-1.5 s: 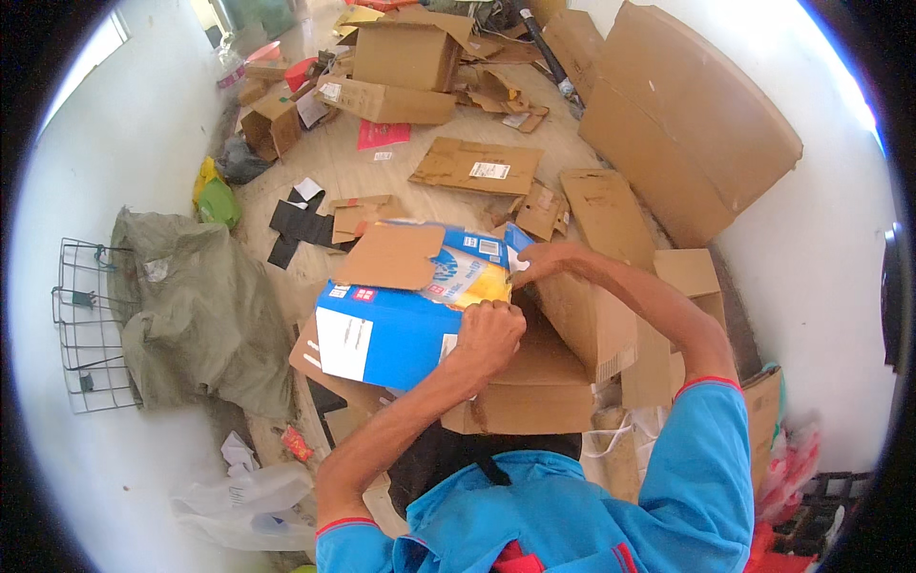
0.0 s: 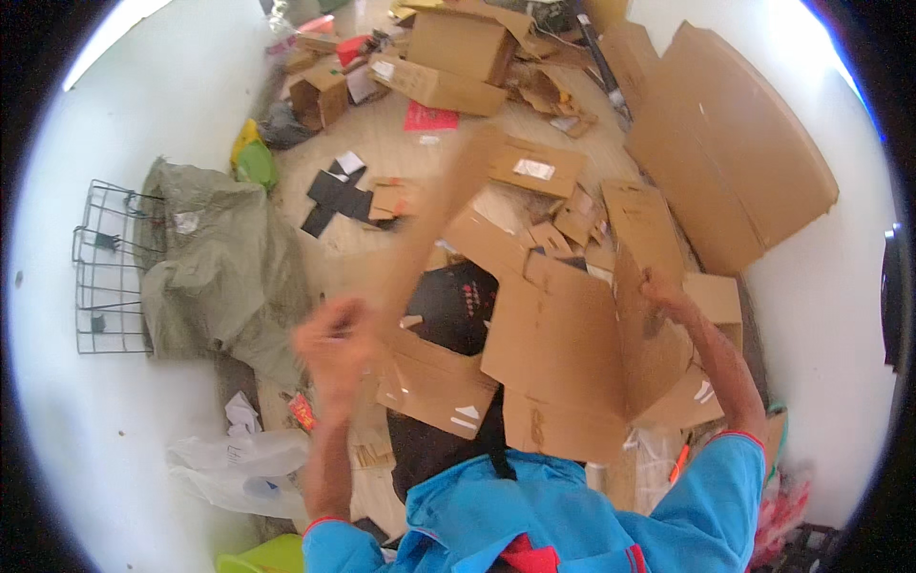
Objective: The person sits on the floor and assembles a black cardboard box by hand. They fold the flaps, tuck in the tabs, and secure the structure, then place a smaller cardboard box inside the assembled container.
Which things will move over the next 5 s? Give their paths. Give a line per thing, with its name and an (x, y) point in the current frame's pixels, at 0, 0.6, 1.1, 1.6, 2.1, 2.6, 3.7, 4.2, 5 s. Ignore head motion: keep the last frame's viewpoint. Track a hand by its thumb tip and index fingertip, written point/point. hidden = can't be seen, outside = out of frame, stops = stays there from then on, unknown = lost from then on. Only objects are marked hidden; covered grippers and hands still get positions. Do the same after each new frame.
blue and white printed cardboard box with brown interior: (537, 329) (530, 324) (531, 308) (526, 217) (382, 287) (370, 360) (366, 270) (375, 271) (450, 320)
left hand: (373, 313)/(371, 293) (310, 331)/(303, 312) (494, 322)/(476, 314) (359, 226)/(414, 194) (266, 326)/(292, 303) (264, 406)/(274, 401) (206, 378)/(201, 359) (154, 284)/(160, 260) (315, 324)/(311, 334)
right hand: (648, 292)/(648, 290) (719, 279)/(711, 268) (741, 263)/(732, 255) (690, 222)/(682, 218) (508, 223)/(504, 231) (442, 297)/(458, 305) (501, 326)/(499, 283) (545, 274)/(548, 240) (553, 313)/(545, 313)

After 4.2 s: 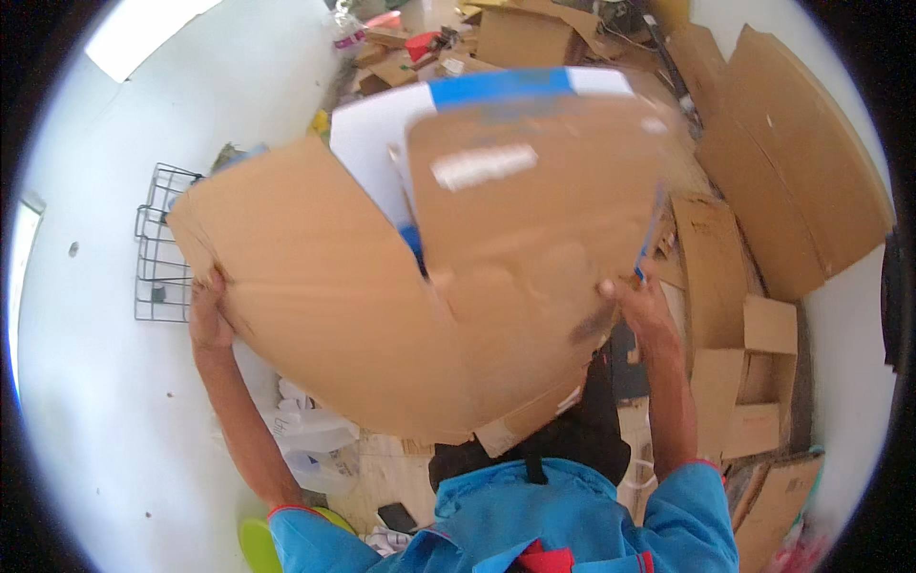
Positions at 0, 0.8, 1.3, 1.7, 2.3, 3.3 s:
blue and white printed cardboard box with brown interior: (429, 272) (508, 322) (538, 285) (527, 300) (553, 331) (541, 333)
left hand: (216, 269)/(223, 248) (375, 314)/(370, 324) (391, 295)/(409, 294) (446, 382)/(453, 375) (425, 363)/(423, 352) (470, 384)/(457, 372)
right hand: (600, 286)/(607, 251) (610, 324)/(604, 323) (642, 323)/(632, 315) (608, 371)/(606, 361) (579, 399)/(577, 390) (584, 414)/(578, 419)

